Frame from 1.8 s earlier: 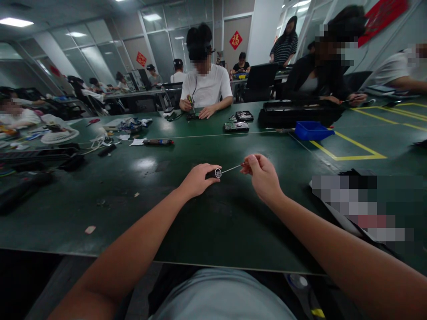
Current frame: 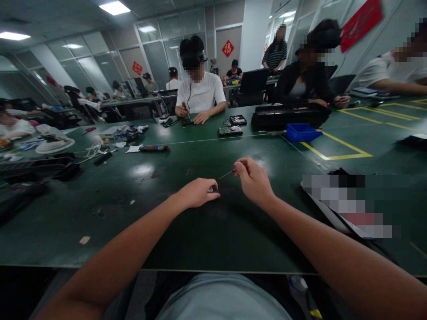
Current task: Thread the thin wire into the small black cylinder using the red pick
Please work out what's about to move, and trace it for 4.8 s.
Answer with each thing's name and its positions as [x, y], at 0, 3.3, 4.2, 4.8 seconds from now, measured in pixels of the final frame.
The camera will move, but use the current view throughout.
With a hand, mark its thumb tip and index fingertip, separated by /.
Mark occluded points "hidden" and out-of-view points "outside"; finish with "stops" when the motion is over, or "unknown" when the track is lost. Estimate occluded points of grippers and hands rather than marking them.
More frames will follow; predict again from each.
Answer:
small black cylinder with silver rim: [212, 188] [69, 187] [215, 185] [210, 181]
left hand: [219, 196]/[218, 192] [73, 180]/[70, 177] [218, 190]/[223, 177] [215, 187]/[217, 175]

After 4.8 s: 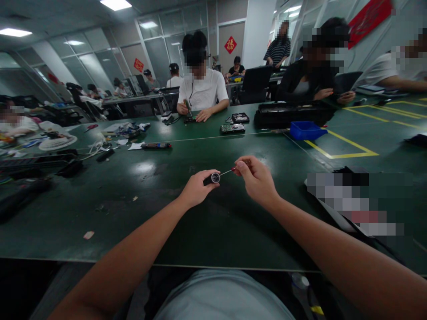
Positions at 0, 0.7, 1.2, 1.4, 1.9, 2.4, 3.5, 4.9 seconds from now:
right hand: [238, 162]/[236, 165] [231, 169]/[233, 172] [236, 165]/[231, 172] [237, 165]/[234, 163] [243, 154]/[241, 163] [242, 157]/[239, 162] [233, 165]/[242, 174] [237, 163]/[231, 166]

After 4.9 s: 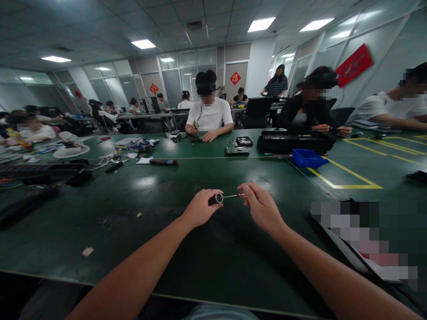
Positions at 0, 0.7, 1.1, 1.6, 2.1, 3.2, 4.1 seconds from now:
right hand: [244, 187]/[238, 190] [248, 180]/[245, 188] [250, 181]/[246, 185] [247, 183]/[244, 186] stops

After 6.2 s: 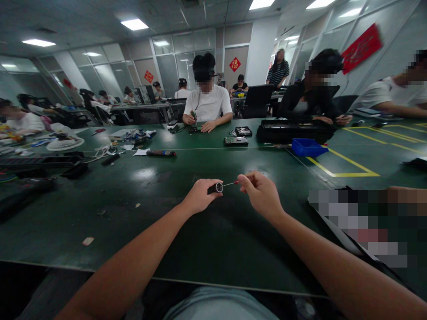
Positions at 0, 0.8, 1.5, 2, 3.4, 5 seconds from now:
small black cylinder with silver rim: [216, 188] [215, 188] [216, 188] [218, 188] [217, 189] [232, 198]
left hand: [222, 193]/[223, 183] [221, 193]/[222, 183] [221, 193]/[222, 183] [222, 193]/[226, 182] [221, 196]/[222, 185] [237, 206]/[236, 201]
right hand: [239, 176]/[240, 183] [243, 176]/[236, 179] [243, 174]/[240, 175] [249, 168]/[244, 175] [243, 175]/[241, 179] [249, 171]/[246, 176]

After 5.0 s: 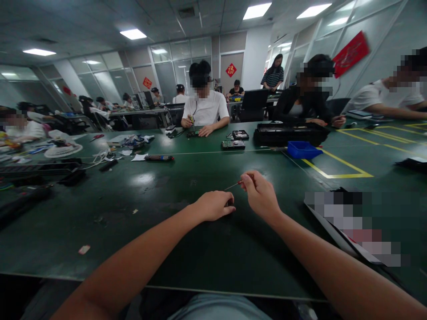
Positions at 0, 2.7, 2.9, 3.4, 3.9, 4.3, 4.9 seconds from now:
small black cylinder with silver rim: [229, 202] [78, 194] [116, 184] [206, 182] [212, 189] stops
red-handled thin metal pick: [238, 184] [230, 190] [230, 189] [229, 190] [235, 182] [233, 184] [232, 186]
left hand: [234, 209]/[233, 205] [79, 193]/[80, 185] [115, 181]/[119, 174] [212, 189]/[215, 179] [217, 195]/[219, 185] stops
right hand: [245, 175]/[241, 180] [236, 181]/[233, 185] [235, 181]/[232, 185] [232, 183]/[231, 187] [247, 174]/[242, 175] [239, 179]/[237, 180] [237, 183]/[234, 183]

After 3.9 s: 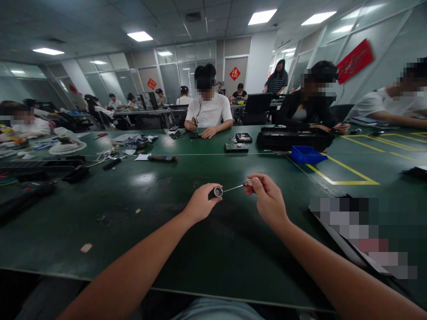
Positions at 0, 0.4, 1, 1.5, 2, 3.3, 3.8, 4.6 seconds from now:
right hand: [253, 178]/[247, 178] [245, 182]/[242, 183] [242, 186]/[240, 186] [244, 185]/[237, 184] [247, 179]/[241, 184] [244, 184]/[242, 189] [246, 184]/[239, 182] [242, 185]/[241, 184]

